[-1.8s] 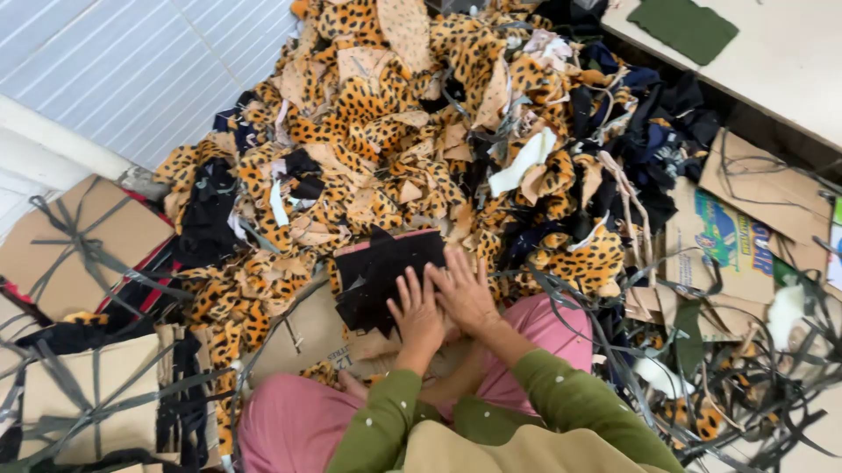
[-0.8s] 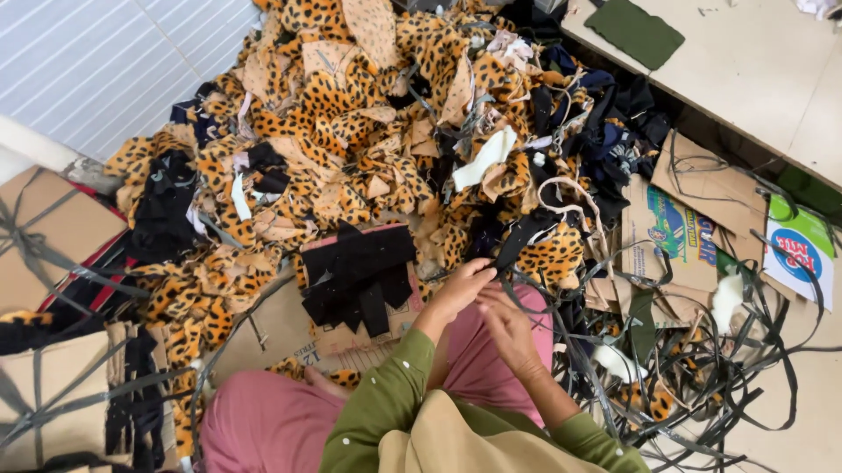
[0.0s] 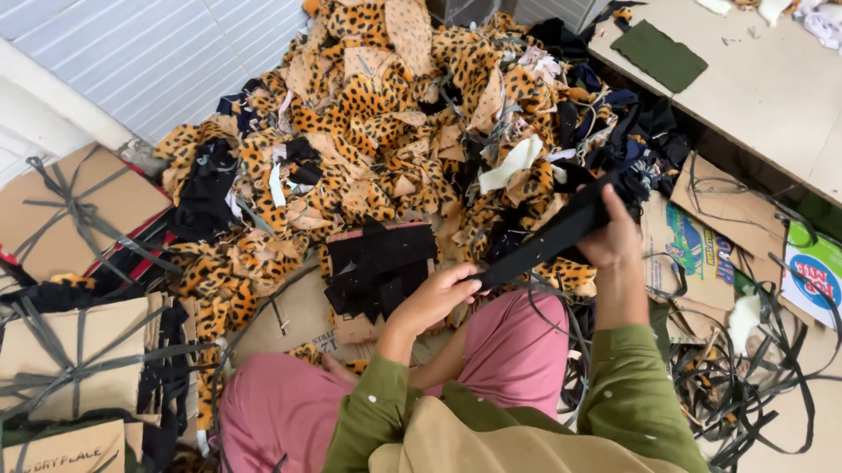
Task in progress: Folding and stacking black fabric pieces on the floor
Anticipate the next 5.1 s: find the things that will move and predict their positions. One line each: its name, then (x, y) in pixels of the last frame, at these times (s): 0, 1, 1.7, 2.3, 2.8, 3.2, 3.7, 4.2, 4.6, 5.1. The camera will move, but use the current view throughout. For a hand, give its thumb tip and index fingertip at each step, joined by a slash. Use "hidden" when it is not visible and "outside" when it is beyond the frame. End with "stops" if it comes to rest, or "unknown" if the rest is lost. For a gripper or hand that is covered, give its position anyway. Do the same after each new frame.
long black fabric strip: (550, 239) (405, 269) (414, 304) (407, 306) (403, 276) (390, 285) (391, 286) (373, 296) (393, 301) (370, 309)
left hand: (480, 283)/(480, 269) (350, 319)/(352, 311) (383, 378)/(383, 369) (378, 327)/(379, 311) (373, 306)/(374, 280) (386, 305)/(373, 266) (362, 298)/(359, 283) (309, 333)/(309, 327) (323, 316)/(320, 316) (296, 339)/(294, 337)
right hand: (609, 184)/(587, 185) (550, 203)/(541, 205) (429, 261)/(437, 282) (404, 336)/(392, 310) (414, 269)/(403, 255) (392, 293)/(379, 282) (426, 282)/(417, 277) (442, 264)/(432, 274) (479, 241)/(507, 235) (431, 296)/(435, 289)

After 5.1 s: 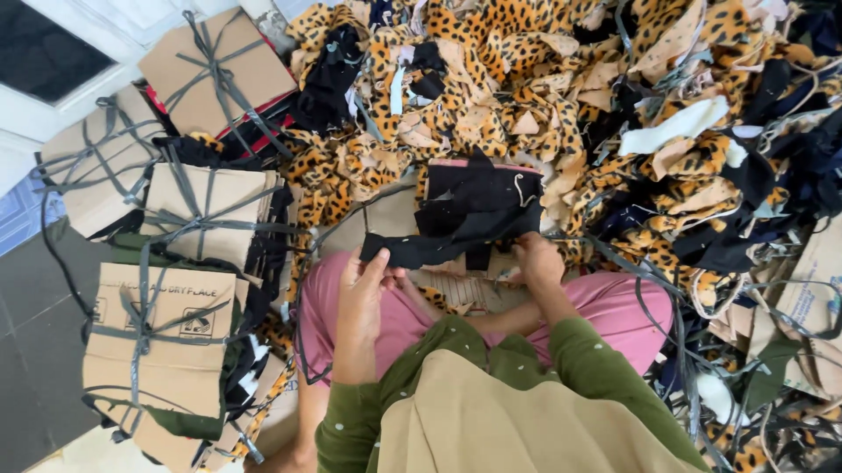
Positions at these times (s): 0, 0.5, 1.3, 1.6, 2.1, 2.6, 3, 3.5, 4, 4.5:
long black fabric strip: (454, 242) (456, 234) (479, 236) (488, 242) (453, 250) (437, 247) (446, 241) (442, 246) (428, 245) (452, 236)
left hand: (386, 251)/(385, 248) (380, 239)/(376, 237) (377, 264)/(370, 259) (375, 255)/(369, 250) (361, 262)/(357, 258) (349, 270)/(341, 261) (335, 262)/(327, 258) (355, 257)/(350, 253) (343, 254)/(335, 249) (353, 254)/(347, 250)
right hand: (516, 248)/(521, 241) (649, 204)/(657, 204) (582, 187)/(583, 189) (621, 195)/(615, 203) (546, 204)/(535, 240) (508, 213)/(509, 203) (568, 206)/(581, 193) (570, 227)/(574, 213) (499, 226)/(463, 234) (559, 207)/(555, 208)

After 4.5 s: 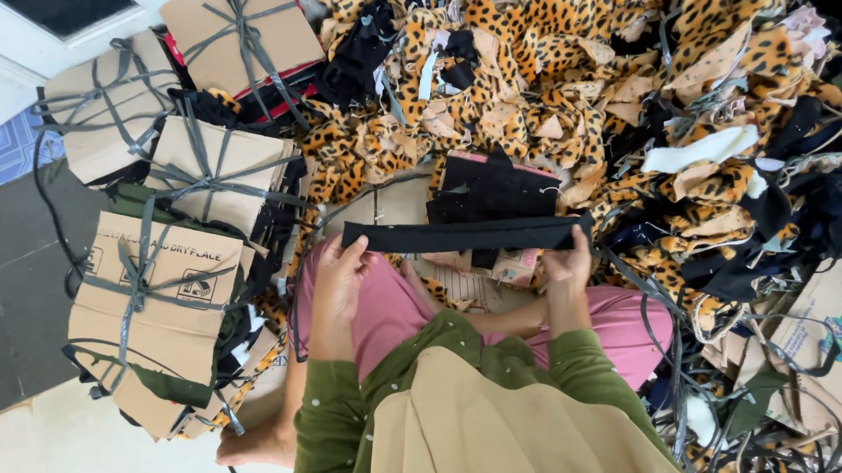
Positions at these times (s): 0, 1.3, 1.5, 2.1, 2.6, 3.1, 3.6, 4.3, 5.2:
long black fabric strip: (466, 235) (546, 237) (501, 226) (487, 216) (487, 223) stops
left hand: (366, 241)/(360, 236) (459, 230)/(451, 208) (446, 225)/(434, 207) (473, 228)/(462, 200) (468, 238)/(459, 213) (472, 248)/(466, 218) (470, 249)/(461, 219) (526, 254)/(518, 222) (615, 291)/(628, 265)
right hand: (574, 219)/(569, 220) (623, 231)/(638, 229) (558, 210)/(569, 188) (483, 233)/(492, 205) (469, 229)/(475, 206) (564, 225)/(569, 194) (586, 273)/(583, 243) (569, 283)/(566, 264) (650, 286)/(646, 282)

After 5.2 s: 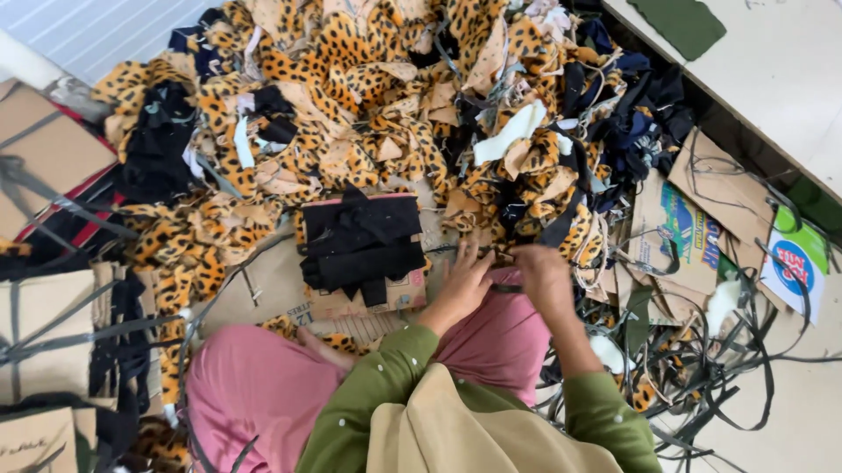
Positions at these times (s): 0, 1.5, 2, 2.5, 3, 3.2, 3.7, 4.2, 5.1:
tapered black fabric piece: (555, 231) (495, 235) (491, 244) (519, 224) (464, 252) (486, 245) (472, 255) (463, 260) (391, 267)
left hand: (491, 280)/(493, 253) (473, 278)/(475, 275) (470, 284)/(474, 283) (458, 284)/(464, 267) (461, 278)/(466, 273) (455, 277)/(464, 271) (453, 281)/(461, 263) (438, 288)/(446, 283) (384, 294)/(385, 269)
right hand: (520, 262)/(516, 259) (458, 308)/(461, 305) (499, 231)/(494, 248) (547, 231)/(538, 190) (494, 248)/(460, 228) (525, 228)/(497, 211) (537, 244)/(465, 244) (536, 231)/(502, 219) (407, 252)/(407, 246)

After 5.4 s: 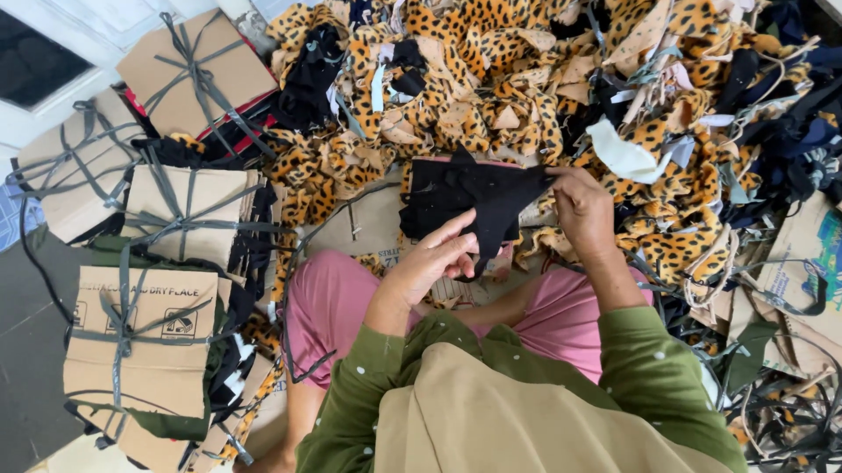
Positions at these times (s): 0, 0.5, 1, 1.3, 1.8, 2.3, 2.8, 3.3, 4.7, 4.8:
tapered black fabric piece: (497, 204) (478, 239) (480, 233) (466, 217) (454, 233) (456, 235) (454, 228) stops
left hand: (470, 239)/(471, 214) (463, 234)/(459, 201) (436, 246)/(437, 217) (420, 228)/(424, 211) (410, 252)/(406, 243) (411, 257)/(403, 243) (441, 258)/(428, 227) (453, 271)/(447, 240) (523, 248)/(523, 211) (532, 246)/(532, 210)
right hand: (554, 181)/(548, 190) (486, 271)/(496, 252) (531, 242)/(534, 231) (511, 201)/(508, 193) (488, 260)/(484, 255) (494, 258)/(492, 255) (478, 230)/(473, 221) (455, 240)/(458, 215) (627, 180)/(675, 148) (628, 167)/(633, 148)

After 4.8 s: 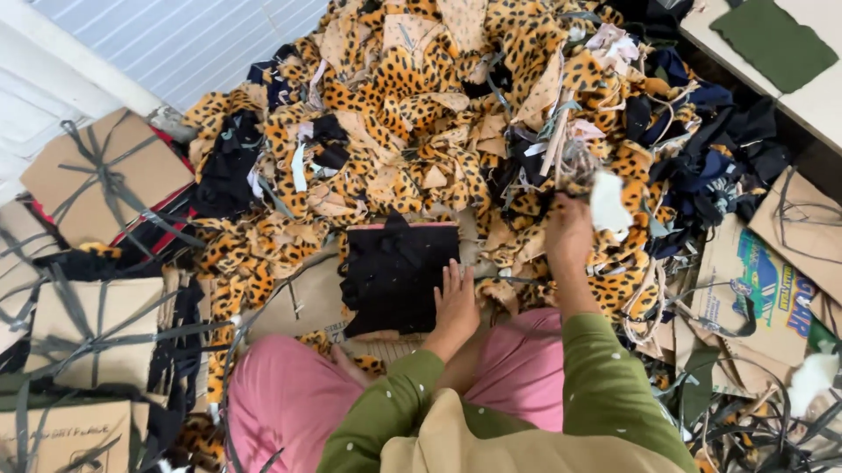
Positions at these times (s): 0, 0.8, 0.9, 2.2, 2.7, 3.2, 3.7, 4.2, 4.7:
short black fabric strip: (563, 200) (512, 250) (506, 269) (447, 333) (397, 303) (402, 303) (405, 310) (394, 302) (401, 298)
left hand: (474, 304)/(470, 267) (506, 274)/(497, 255) (515, 281)/(512, 279) (417, 321)/(414, 316) (358, 311)/(353, 308) (363, 312)/(358, 304) (348, 319)/(330, 308) (390, 326)/(372, 291) (388, 327)/(374, 290)
right hand: (553, 215)/(555, 197) (506, 294)/(512, 267) (495, 312)/(498, 284) (476, 345)/(484, 343) (441, 286)/(452, 292) (448, 290)/(454, 290) (447, 309)/(458, 294) (386, 308)/(386, 281) (388, 307)/(387, 281)

